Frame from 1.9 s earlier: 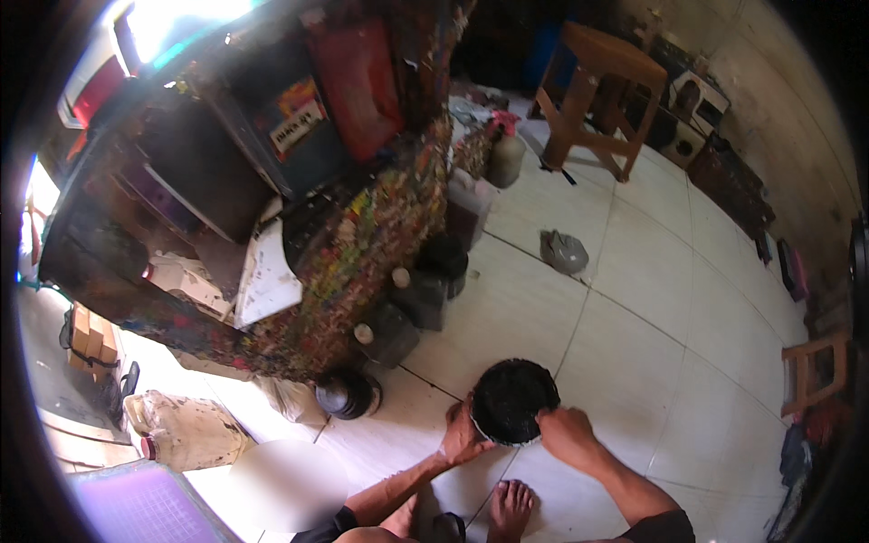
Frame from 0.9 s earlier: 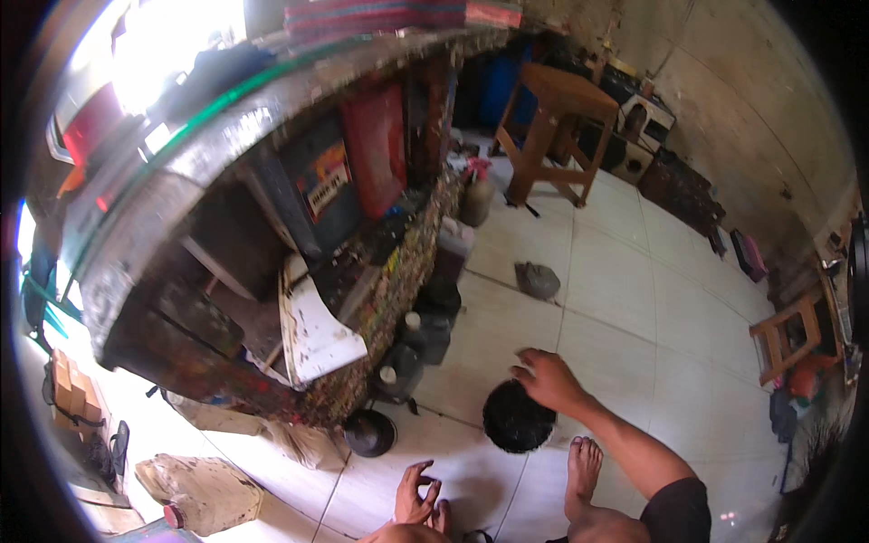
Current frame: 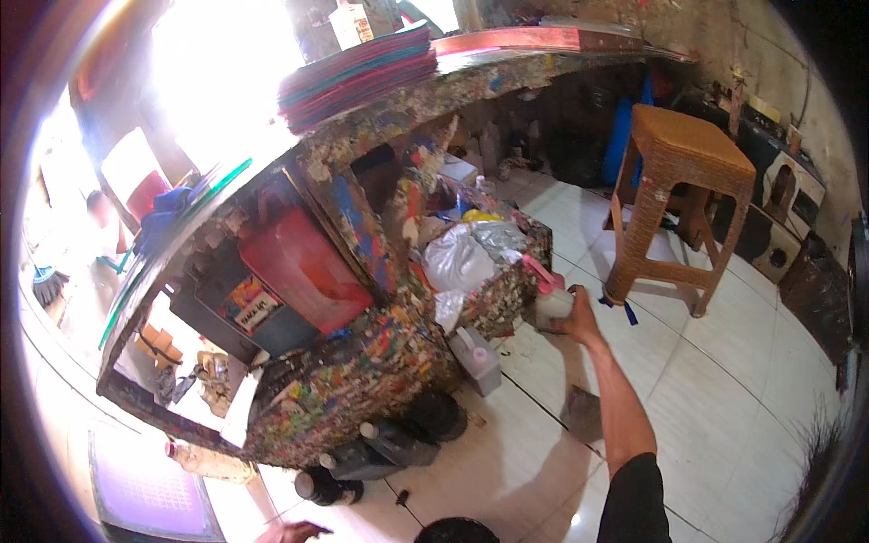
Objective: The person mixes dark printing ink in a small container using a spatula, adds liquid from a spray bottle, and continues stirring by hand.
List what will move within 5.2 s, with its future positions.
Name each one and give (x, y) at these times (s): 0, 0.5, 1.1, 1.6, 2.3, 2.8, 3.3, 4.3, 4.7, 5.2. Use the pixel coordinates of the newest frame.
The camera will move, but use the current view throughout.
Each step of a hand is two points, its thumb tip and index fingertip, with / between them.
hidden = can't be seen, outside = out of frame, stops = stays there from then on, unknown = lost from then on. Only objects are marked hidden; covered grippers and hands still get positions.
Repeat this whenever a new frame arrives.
translucent spray bottle with pink trigger: (551, 301) (458, 514) outside outside outside outside outside outside outside outside
left hand: outside/(328, 530) (481, 449)/(493, 400) (428, 519)/(434, 495) (396, 530)/(388, 514) outside/(410, 537) (402, 542)/(414, 524) outside outside outside outside/(409, 535)
right hand: (558, 321)/(577, 285) (528, 491)/(572, 434) outside/(517, 497) (484, 542)/(501, 502) outside/(503, 535) outside/(504, 531) outside/(502, 537) outside/(487, 542) outside/(481, 536) outside/(466, 538)

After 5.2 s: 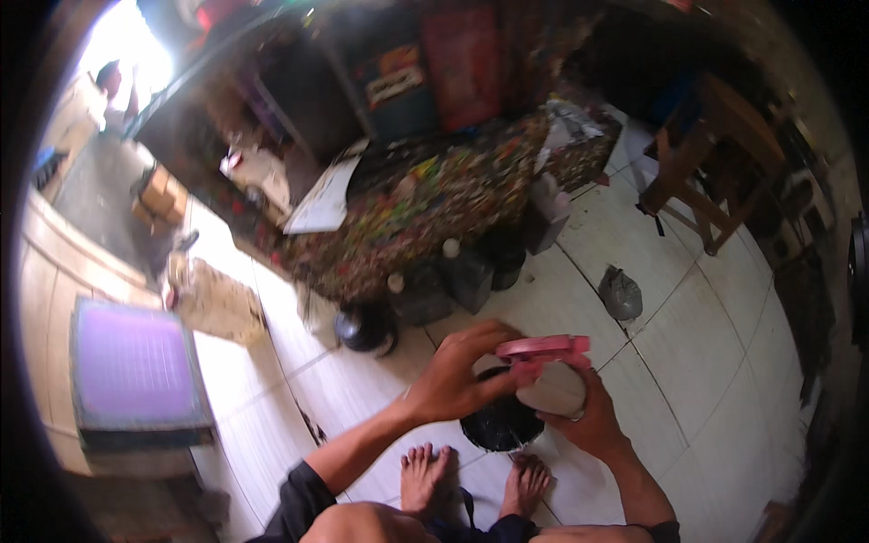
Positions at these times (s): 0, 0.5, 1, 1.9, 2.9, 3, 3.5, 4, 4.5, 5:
translucent spray bottle with pink trigger: (551, 381) (562, 375) (550, 375) (627, 220) (540, 187) stops
round container of black ink: (500, 417) (500, 417) (500, 417) (500, 417) (502, 392) (504, 388) (506, 382) stops
thin ink-covered spatula: hidden hidden hidden hidden (512, 405) (526, 395) (550, 381) (556, 369) (550, 418) (541, 407)
left hand: (527, 377)/(525, 348) (482, 351)/(477, 317) (479, 328)/(480, 296) (421, 367)/(412, 342) (497, 426)/(482, 377) (497, 422)/(483, 371) (501, 418)/(482, 368) stops
right hand: (539, 417)/(562, 364) (518, 417)/(552, 362) (503, 416)/(528, 351) (596, 235)/(630, 228) (512, 408)/(530, 410) (525, 398)/(542, 400) (575, 394)/(574, 393) (569, 383)/(573, 378) (554, 421)/(555, 431) (541, 403)/(542, 413)

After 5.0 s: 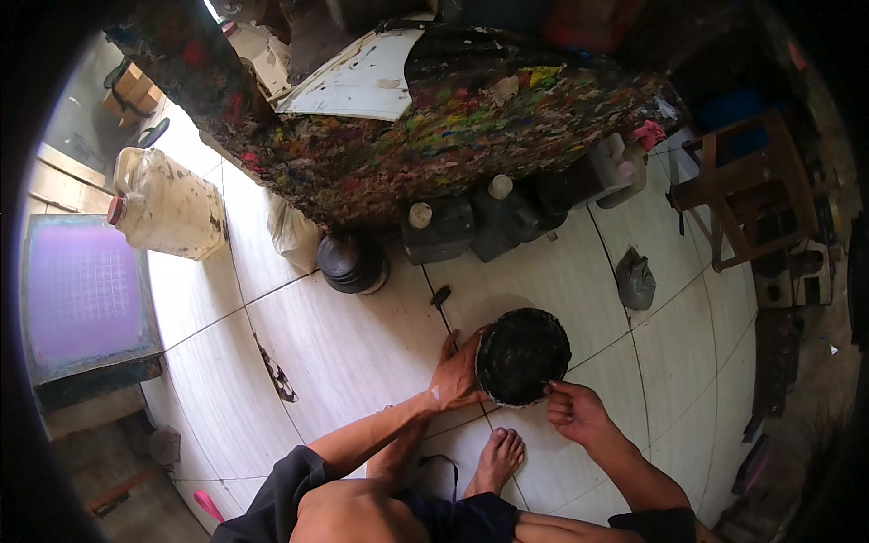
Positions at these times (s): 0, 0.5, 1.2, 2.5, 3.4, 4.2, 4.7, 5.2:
thin ink-covered spatula: (546, 388) (561, 383) (571, 355) (526, 406) (560, 372) (552, 356) (562, 385) (538, 366)
right hand: (546, 384)/(546, 395) (563, 383)/(560, 395) (589, 376)/(587, 361) (536, 406)/(528, 414) (562, 386)/(565, 385) (569, 376)/(566, 368) (578, 405)/(577, 399) (553, 380)/(552, 374)

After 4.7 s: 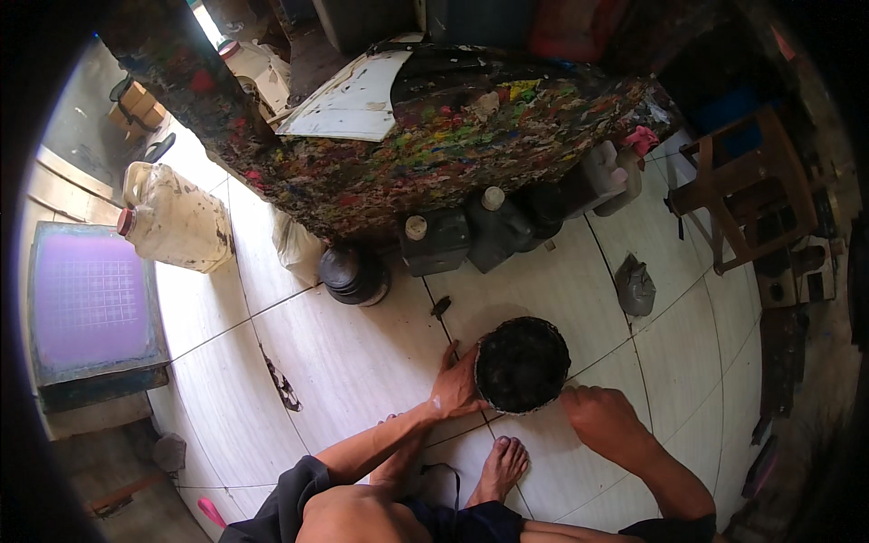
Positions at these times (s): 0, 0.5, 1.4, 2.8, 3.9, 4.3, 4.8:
thin ink-covered spatula: (561, 391) (538, 374) (546, 384) (555, 401) (553, 401) (572, 384) (557, 385)
right hand: (577, 411)/(576, 405) (553, 387)/(552, 382) (559, 391)/(562, 390) (566, 412)/(565, 417) (559, 404)/(553, 415) (591, 396)/(591, 399) (559, 390)/(563, 392)

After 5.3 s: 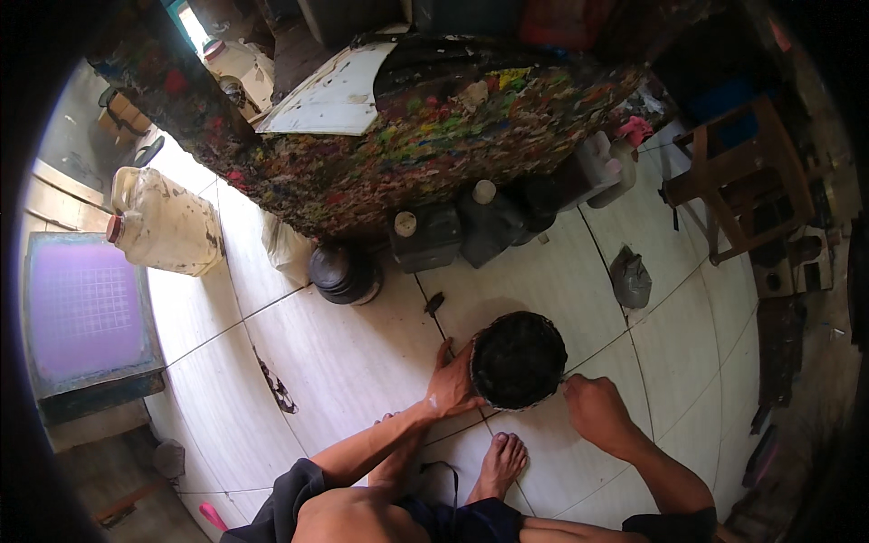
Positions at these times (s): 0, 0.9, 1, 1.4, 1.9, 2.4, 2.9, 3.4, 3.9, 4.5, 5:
thin ink-covered spatula: (562, 380) (546, 383) (549, 366) (543, 384) (540, 359) (537, 371) (535, 378) (539, 364) (540, 330) (572, 357) (545, 406)
right hand: (561, 387)/(569, 392) (554, 398)/(557, 392) (556, 385)/(557, 377) (549, 393)/(553, 392) (549, 377)/(554, 373) (546, 386)/(549, 381) (536, 381)/(545, 389) (547, 382)/(548, 379) (562, 347)/(551, 333) (593, 371)/(591, 368) (552, 416)/(553, 424)

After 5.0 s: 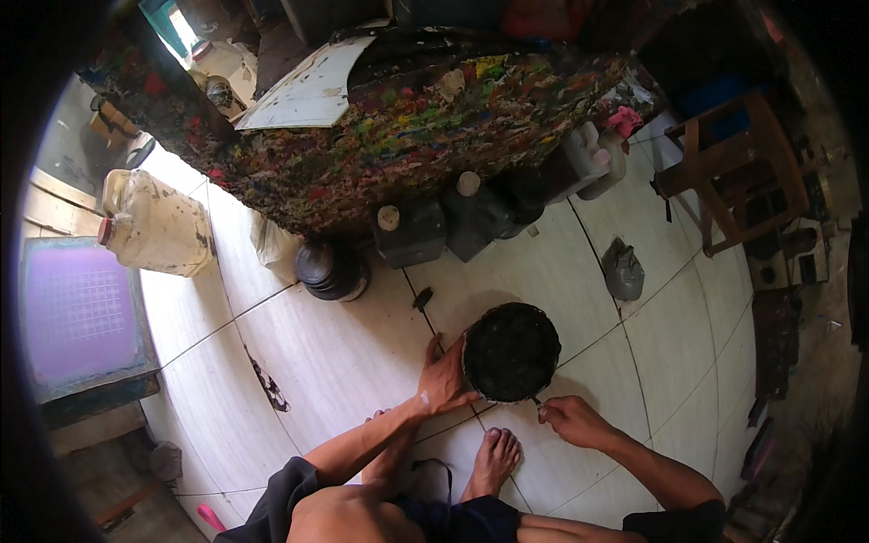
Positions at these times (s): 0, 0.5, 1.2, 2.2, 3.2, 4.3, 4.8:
thin ink-covered spatula: (536, 400) (533, 399) (555, 343) (504, 407) (555, 391) (563, 351) (535, 380)
right hand: (544, 411)/(545, 419) (542, 394)/(544, 406) (570, 358)/(570, 349) (513, 405)/(507, 416) (569, 402)/(561, 416) (574, 377)/(577, 378) (555, 393)/(554, 387)

